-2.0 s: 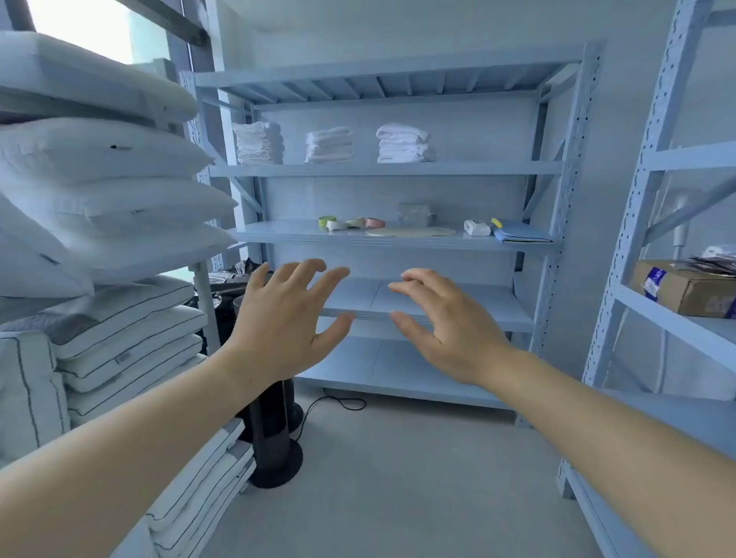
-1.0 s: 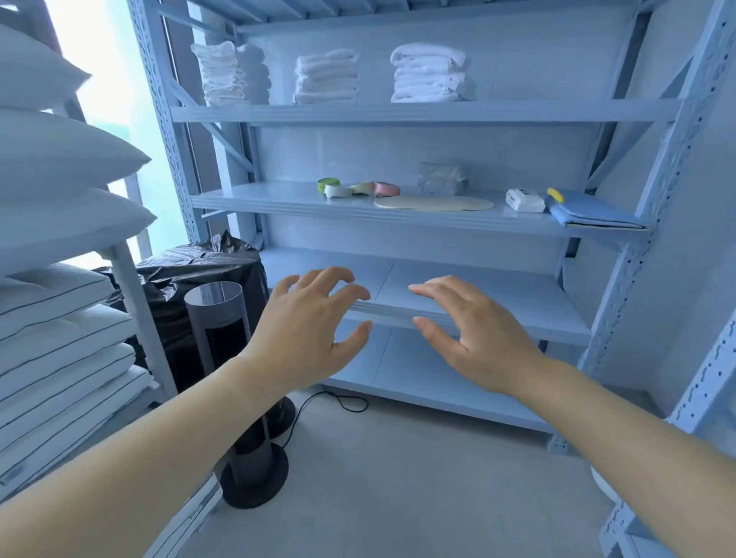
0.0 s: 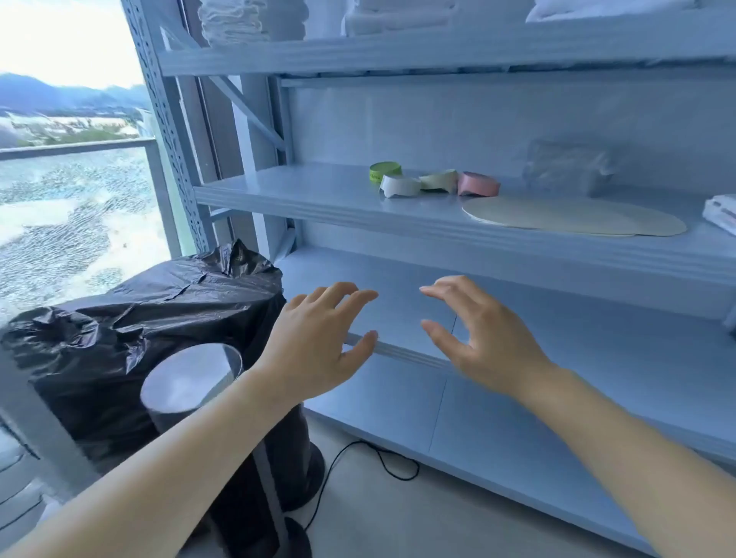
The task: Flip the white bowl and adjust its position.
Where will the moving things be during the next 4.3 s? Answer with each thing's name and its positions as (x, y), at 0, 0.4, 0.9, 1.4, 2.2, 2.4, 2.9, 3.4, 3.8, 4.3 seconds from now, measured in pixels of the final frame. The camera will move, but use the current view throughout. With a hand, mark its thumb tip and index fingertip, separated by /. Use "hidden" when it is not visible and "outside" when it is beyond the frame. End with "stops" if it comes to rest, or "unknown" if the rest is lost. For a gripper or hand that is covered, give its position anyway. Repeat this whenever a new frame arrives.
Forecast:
white pet bowl: (400, 186) (400, 186) (400, 186) (400, 186) (401, 181) (402, 182) (399, 181) (395, 169) (395, 167) (398, 174)
left hand: (374, 331)/(373, 296) (422, 230)/(415, 222) (419, 205)/(414, 209) (390, 174)/(391, 168) (394, 192)/(400, 176) (394, 194)/(400, 176) (389, 193)/(397, 172) (385, 168)/(392, 157) (384, 159)/(389, 150) (381, 168)/(392, 152)
right hand: (427, 321)/(419, 290) (440, 230)/(437, 214) (432, 201)/(430, 192) (397, 170)/(398, 161) (401, 179)/(406, 174) (400, 191)/(404, 178) (402, 187)/(403, 175) (400, 173)/(406, 159) (406, 169)/(406, 153) (410, 171)/(410, 155)

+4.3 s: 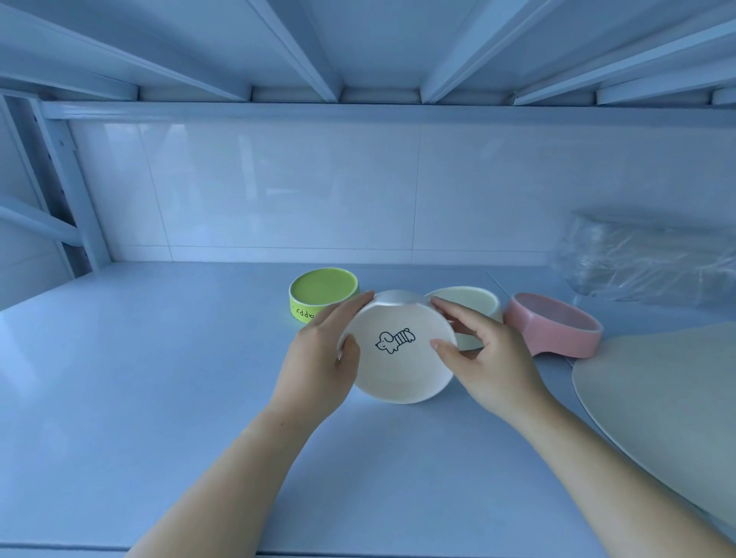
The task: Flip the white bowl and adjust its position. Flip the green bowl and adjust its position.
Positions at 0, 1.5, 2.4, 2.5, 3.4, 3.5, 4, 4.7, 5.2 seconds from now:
white pet bowl: (397, 347) (391, 370) (398, 360) (400, 362) (375, 340) stops
green pet bowl: (323, 293) (323, 293) (323, 293) (323, 293) (323, 293) (323, 293) (323, 293) (324, 293) (306, 305)
left hand: (346, 337)/(373, 293) (351, 355)/(373, 349) (398, 396)/(375, 370) (415, 399)/(385, 375) (365, 374)/(359, 339) (350, 357)/(351, 333) (320, 325)/(333, 303) (337, 321)/(339, 283) (311, 330)/(322, 294)
right hand: (433, 340)/(428, 299) (403, 409)/(409, 401) (428, 382)/(422, 370) (425, 386)/(417, 368) (399, 363)/(397, 374) (389, 361)/(384, 374) (354, 324)/(360, 338) (351, 327)/(355, 341) (351, 328)/(353, 343)

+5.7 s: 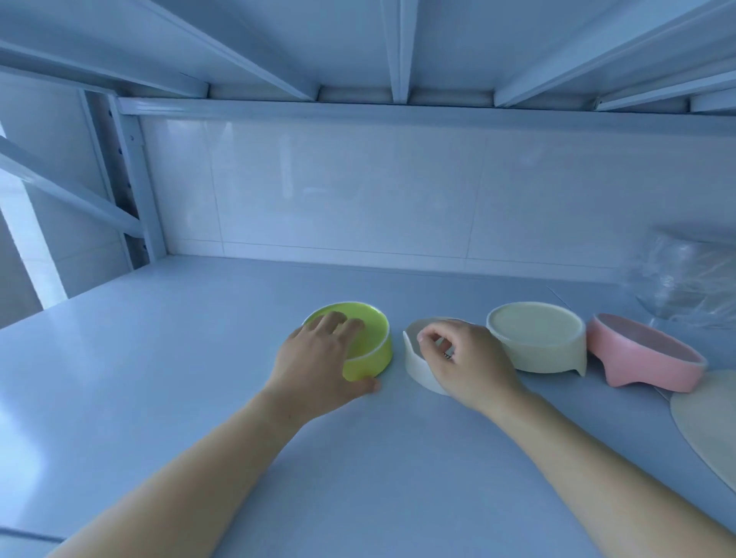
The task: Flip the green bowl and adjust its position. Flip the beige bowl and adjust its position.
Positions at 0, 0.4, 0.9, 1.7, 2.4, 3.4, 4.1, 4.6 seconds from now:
green pet bowl: (348, 339) (345, 341) (350, 326) (351, 344) (358, 357) stops
beige pet bowl: (537, 337) (537, 337) (537, 337) (537, 337) (537, 337) (543, 337) (545, 342) (549, 324)
left hand: (381, 376)/(368, 317) (381, 376)/(365, 337) (346, 301)/(329, 318) (307, 312)/(322, 326) (370, 379)/(364, 368) (550, 365)/(558, 327) (567, 369)/(566, 331) (583, 347)/(564, 323)
right hand: (422, 334)/(425, 351) (410, 350)/(410, 341) (412, 346)/(413, 310) (377, 376)/(388, 378) (387, 382)/(390, 388) (576, 368)/(558, 328) (597, 370)/(578, 335) (608, 351)/(596, 309)

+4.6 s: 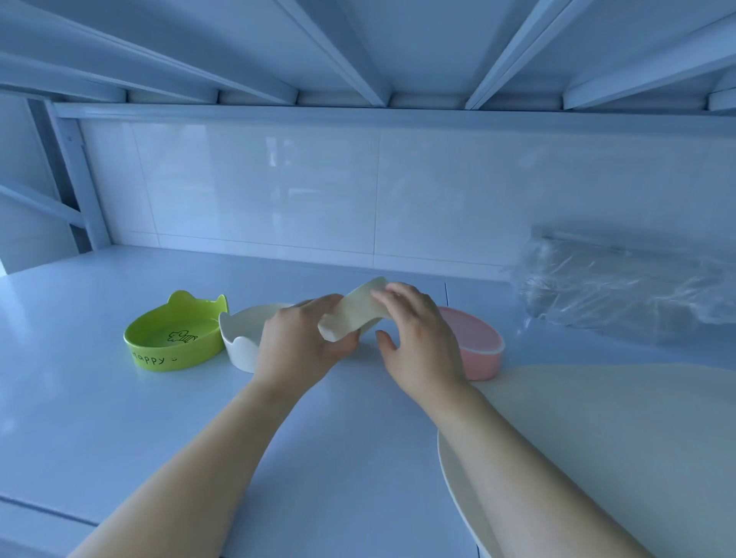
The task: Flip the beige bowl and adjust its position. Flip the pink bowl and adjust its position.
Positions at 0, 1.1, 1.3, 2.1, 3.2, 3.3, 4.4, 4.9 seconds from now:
beige pet bowl: (354, 309) (365, 319) (361, 323) (363, 335) (355, 322) stops
pink pet bowl: (469, 343) (469, 343) (469, 343) (469, 343) (461, 340) (461, 339) (289, 393) (289, 395)
left hand: (355, 330)/(346, 307) (334, 303)/(333, 289) (330, 307)/(330, 299) (319, 351)/(350, 352) (351, 349)/(358, 340) (348, 349)/(356, 338) (257, 335)/(286, 321) (256, 340)/(281, 324)
right hand: (388, 336)/(375, 295) (346, 361)/(360, 362) (351, 358)/(361, 365) (360, 368)/(341, 358) (435, 363)/(416, 328) (437, 359)/(417, 330) (299, 340)/(300, 325) (325, 338)/(344, 374)

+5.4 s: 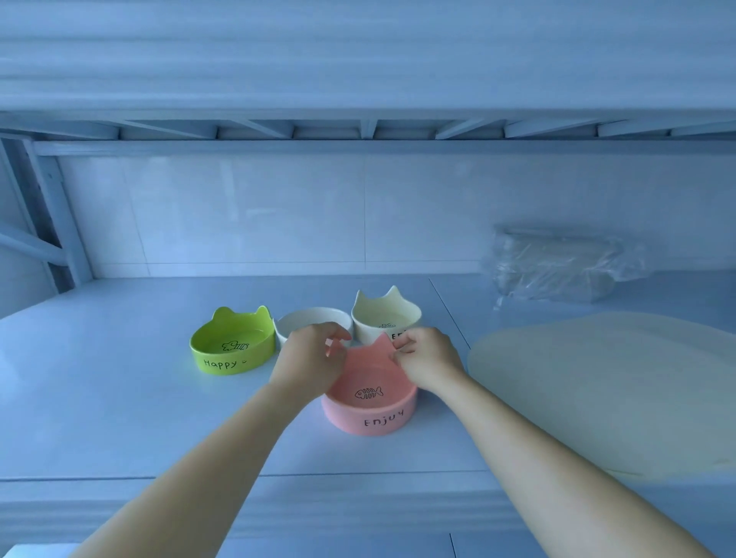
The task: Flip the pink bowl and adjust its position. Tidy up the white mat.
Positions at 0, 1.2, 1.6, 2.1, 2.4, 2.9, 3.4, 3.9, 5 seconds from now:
white oval mat: (621, 391) (621, 391) (604, 383) (610, 384) (614, 385) (607, 382) (587, 370) (577, 375) (549, 402)
left hand: (337, 341)/(352, 337) (666, 413)/(664, 399) outside/(713, 413) outside/(713, 433) outside/(719, 445) (728, 463)/(729, 445) (624, 428)/(652, 417) (655, 415)/(648, 405) (603, 293)/(605, 281)
right hand: (394, 353)/(389, 348) (675, 418)/(664, 401) outside/(727, 417) outside/(735, 428) outside outside (724, 444)/(700, 423) (688, 414)/(668, 403) (625, 299)/(618, 296)

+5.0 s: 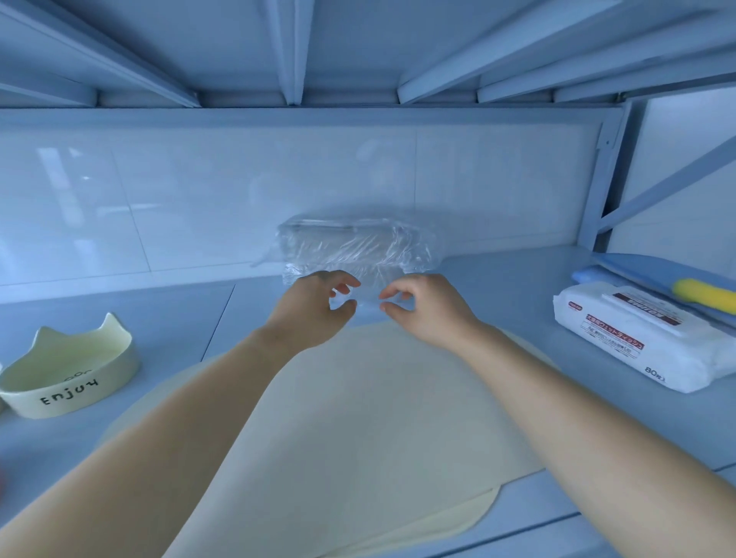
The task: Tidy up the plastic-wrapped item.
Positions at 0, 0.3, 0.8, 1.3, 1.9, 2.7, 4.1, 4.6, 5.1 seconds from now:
plastic-wrapped grey item: (351, 255) (351, 255) (351, 255) (353, 258) (356, 258) (364, 262) (385, 260) (394, 258) (395, 257)
left hand: (354, 300)/(360, 283) (373, 274)/(378, 261) (394, 268)/(396, 234) (386, 267)/(386, 220) (380, 272)/(383, 226) (398, 286)/(373, 235) (373, 295)/(360, 245) (387, 293)/(387, 232) (362, 296)/(367, 237)
right hand: (382, 304)/(379, 299) (408, 272)/(402, 261) (414, 263)/(411, 228) (410, 258)/(407, 224) (413, 253)/(401, 231) (415, 266)/(416, 240) (405, 278)/(399, 239) (415, 276)/(411, 236) (413, 288)/(397, 248)

